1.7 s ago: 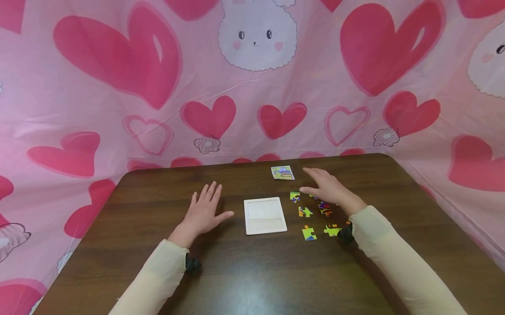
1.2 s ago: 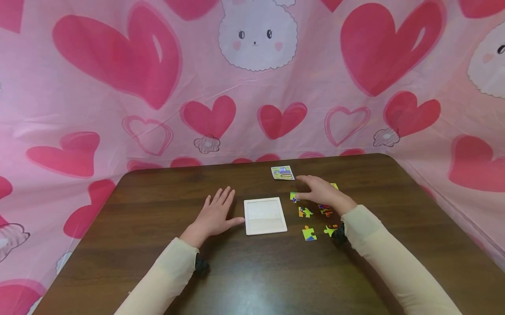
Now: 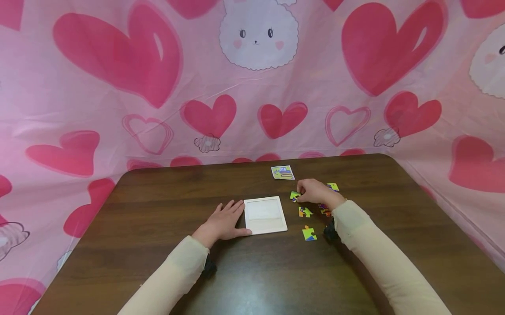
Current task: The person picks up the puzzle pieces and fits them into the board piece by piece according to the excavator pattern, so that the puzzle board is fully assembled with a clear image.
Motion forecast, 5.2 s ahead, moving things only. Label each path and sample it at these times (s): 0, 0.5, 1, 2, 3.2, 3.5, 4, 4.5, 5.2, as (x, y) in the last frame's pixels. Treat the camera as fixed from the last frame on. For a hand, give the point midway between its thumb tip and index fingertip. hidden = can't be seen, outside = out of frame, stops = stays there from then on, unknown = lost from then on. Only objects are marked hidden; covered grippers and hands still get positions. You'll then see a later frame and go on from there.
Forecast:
lime green corner puzzle piece: (294, 196) (287, 187) (266, 193) (250, 207) stops
right hand: (299, 199) (291, 190) (268, 196) (253, 210) (269, 192) (283, 186) (308, 185) (319, 191) (321, 196)

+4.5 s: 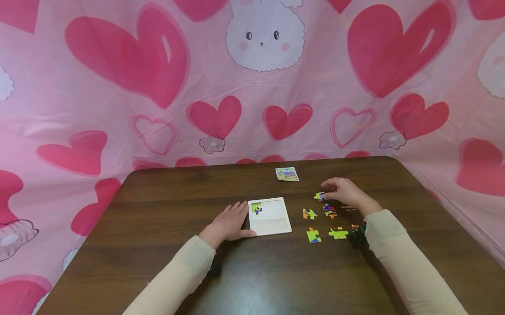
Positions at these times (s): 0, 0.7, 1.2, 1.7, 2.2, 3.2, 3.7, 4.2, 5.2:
green and blue edge puzzle piece: (320, 196) (321, 196) (321, 196) (311, 193) (291, 198) (267, 204) stops
right hand: (324, 193) (326, 198) (326, 199) (317, 197) (295, 201) (270, 208) (266, 210) (266, 212) (281, 193)

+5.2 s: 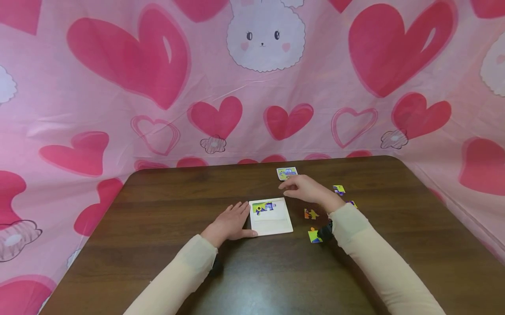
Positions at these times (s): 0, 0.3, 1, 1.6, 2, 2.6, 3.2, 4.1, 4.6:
green and purple corner puzzle piece: (339, 189) (339, 189) (339, 189) (338, 189) (339, 189) (336, 187) (315, 184) (281, 202) (278, 204)
right hand: (282, 194) (298, 184) (332, 181) (341, 190) (342, 192) (340, 191) (318, 187) (282, 207) (279, 209)

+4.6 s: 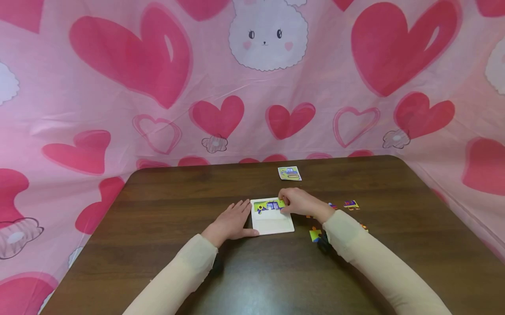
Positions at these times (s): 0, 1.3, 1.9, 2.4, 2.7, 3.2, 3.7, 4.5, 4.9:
green and orange edge puzzle piece: (313, 214) (313, 214) (313, 214) (313, 214) (313, 214) (312, 213) (312, 214) (307, 205) (295, 204)
right hand: (280, 209) (275, 209) (282, 204) (298, 201) (308, 208) (315, 215) (317, 217) (311, 208) (298, 208)

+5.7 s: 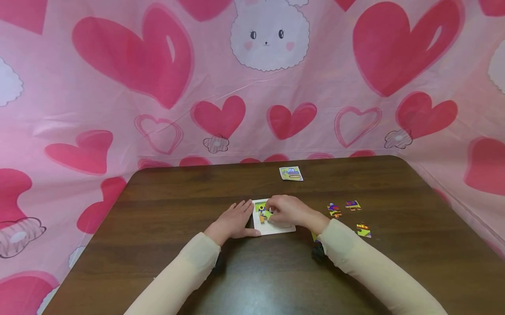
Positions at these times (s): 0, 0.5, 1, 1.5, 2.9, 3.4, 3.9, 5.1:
right hand: (268, 218) (265, 219) (266, 223) (265, 222) (292, 201) (315, 198) (330, 205) (340, 215)

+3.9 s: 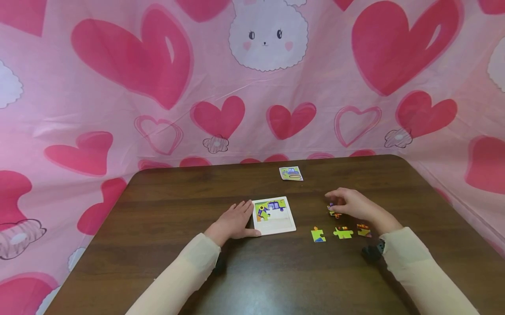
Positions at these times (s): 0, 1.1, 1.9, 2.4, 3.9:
purple and orange center puzzle piece: (334, 210) (334, 211) (322, 202) (302, 200) (275, 213)
right hand: (330, 205) (340, 215) (327, 207) (306, 204) (274, 219)

